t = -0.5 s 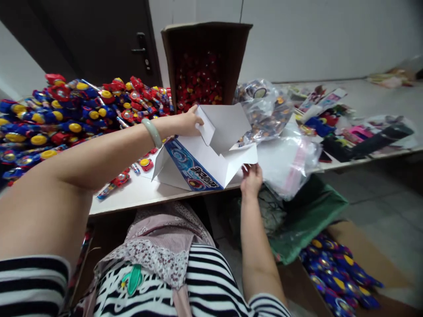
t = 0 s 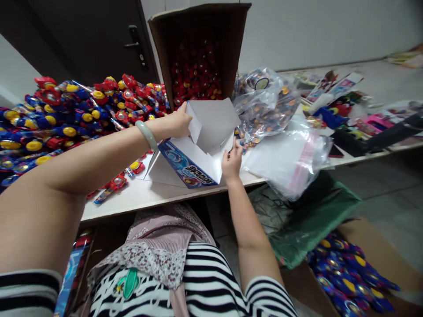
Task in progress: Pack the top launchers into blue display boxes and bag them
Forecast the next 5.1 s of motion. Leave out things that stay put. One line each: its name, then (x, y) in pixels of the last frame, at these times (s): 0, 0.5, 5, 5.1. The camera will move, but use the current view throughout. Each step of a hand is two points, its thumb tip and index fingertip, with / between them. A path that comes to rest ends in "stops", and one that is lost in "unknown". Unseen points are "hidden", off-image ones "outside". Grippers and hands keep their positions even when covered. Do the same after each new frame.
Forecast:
blue cardboard display box: (200, 150) (197, 150) (169, 135) (169, 135)
right hand: (224, 152)/(228, 138) (198, 156)/(193, 151) (198, 153)/(195, 155) (196, 152)/(194, 155)

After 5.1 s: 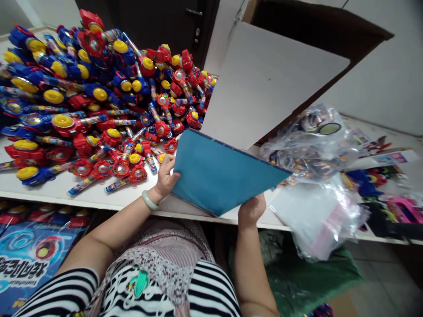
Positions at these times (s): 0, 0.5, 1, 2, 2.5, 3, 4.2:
blue cardboard display box: (228, 158) (216, 152) (202, 162) (194, 162) stops
red top launcher: (131, 178) (131, 178) (131, 178) (128, 173) (141, 170) (142, 168) (198, 149)
red top launcher: hidden hidden hidden (113, 157) (96, 145) (112, 162) (173, 169)
left hand: (179, 170)/(184, 166) (186, 163)/(185, 150) (184, 171)/(190, 165) (119, 170)/(130, 160) (95, 150)/(98, 147) (118, 161)/(117, 158) (177, 179)/(173, 164)
right hand: (254, 193)/(237, 184) (239, 155)/(245, 143) (216, 154)/(216, 151) (134, 178)/(139, 163) (149, 169)/(148, 159) (140, 171)/(144, 155) (198, 154)/(198, 139)

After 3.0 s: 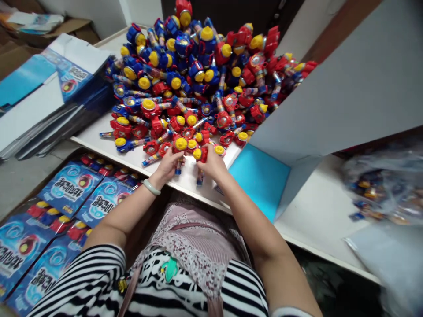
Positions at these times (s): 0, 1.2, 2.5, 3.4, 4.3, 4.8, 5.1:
red top launcher: (201, 159) (260, 151) (264, 145) stops
red top launcher: (179, 149) (229, 167) (256, 166) (260, 161) stops
red top launcher: hidden (223, 119) (228, 108) (269, 183) (255, 176) stops
red top launcher: hidden (220, 150) (220, 150) (218, 150) (278, 190) (274, 207) (277, 202)
left hand: (184, 149)/(181, 146) (233, 177)/(228, 161) (223, 115)/(220, 110) (216, 157)/(211, 146) (242, 216)/(252, 193) (207, 126)/(203, 123) (207, 124)/(202, 117)
right hand: (198, 161)/(203, 147) (258, 156)/(262, 139) (255, 170)/(260, 156) (254, 185)/(278, 180) (260, 197)/(299, 179) (251, 207)/(284, 201) (254, 203)/(287, 194)

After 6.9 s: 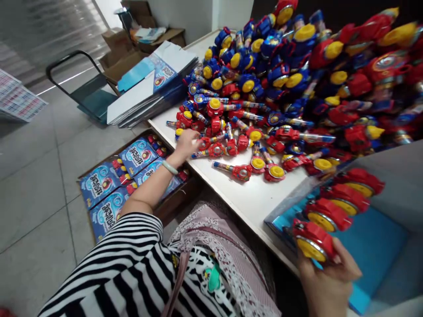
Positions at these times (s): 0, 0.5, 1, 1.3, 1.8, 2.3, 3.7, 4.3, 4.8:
red top launcher: (312, 240) (316, 252) stops
blue top launcher: (181, 134) (175, 122) (305, 171) outside outside (389, 220) (407, 226) stops
blue top launcher: hidden hidden hidden (277, 123) (279, 117) (364, 162) outside outside hidden
blue top launcher: hidden hidden hidden hidden hidden hidden hidden (287, 123) (278, 124)
left hand: (202, 144)/(201, 137) (189, 126)/(174, 113) (291, 119)/(295, 103) (273, 132)/(278, 118) (271, 124)/(277, 112) (340, 170)/(359, 145) (339, 152)/(329, 149) (283, 127)/(286, 120) (272, 128)/(278, 121)

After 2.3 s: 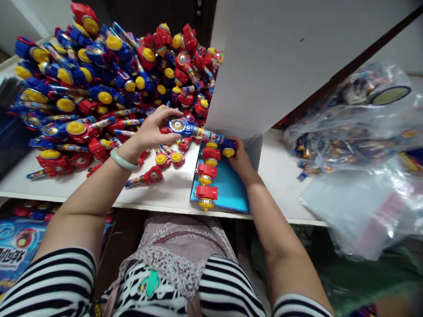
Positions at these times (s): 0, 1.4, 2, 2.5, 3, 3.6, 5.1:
blue top launcher: (185, 129) (254, 148) (245, 148) hidden hidden (250, 151) (250, 151)
blue top launcher: hidden hidden (160, 114) (155, 118) (208, 130) (285, 153) (229, 163)
left hand: (183, 138)/(184, 117) (184, 125)/(182, 124) (159, 119)/(159, 112) (152, 123)/(153, 115) (194, 135)/(197, 129) (171, 136)/(167, 140) (182, 137)/(179, 128)
right hand: (227, 156)/(229, 138) (250, 156)/(252, 137) (243, 153)/(245, 139) (222, 148)/(216, 141) (207, 129)/(196, 127) (265, 156)/(285, 136) (261, 168)/(287, 149)

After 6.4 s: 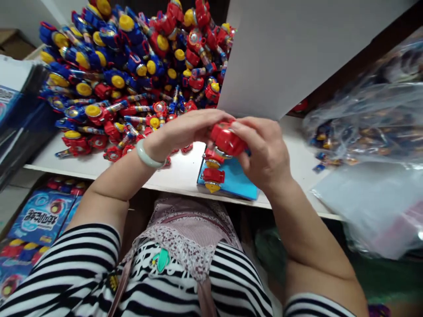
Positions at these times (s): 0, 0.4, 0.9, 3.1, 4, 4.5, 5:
red top launcher: (227, 139) (253, 168) (275, 170) (258, 170) (258, 170) hidden hidden
red top launcher: (185, 144) (185, 144) hidden (279, 198) (258, 192) stops
blue top launcher: hidden hidden (177, 107) (176, 103) (255, 131) (254, 157) (245, 157)
left hand: (220, 113)/(226, 119) (173, 138)/(182, 136) unknown
right hand: (239, 147)/(241, 120) (247, 174)/(264, 157) (266, 175)/(284, 162) (258, 198)/(292, 191) (241, 139)/(252, 102) (248, 168)/(261, 148) (243, 166)/(241, 150)

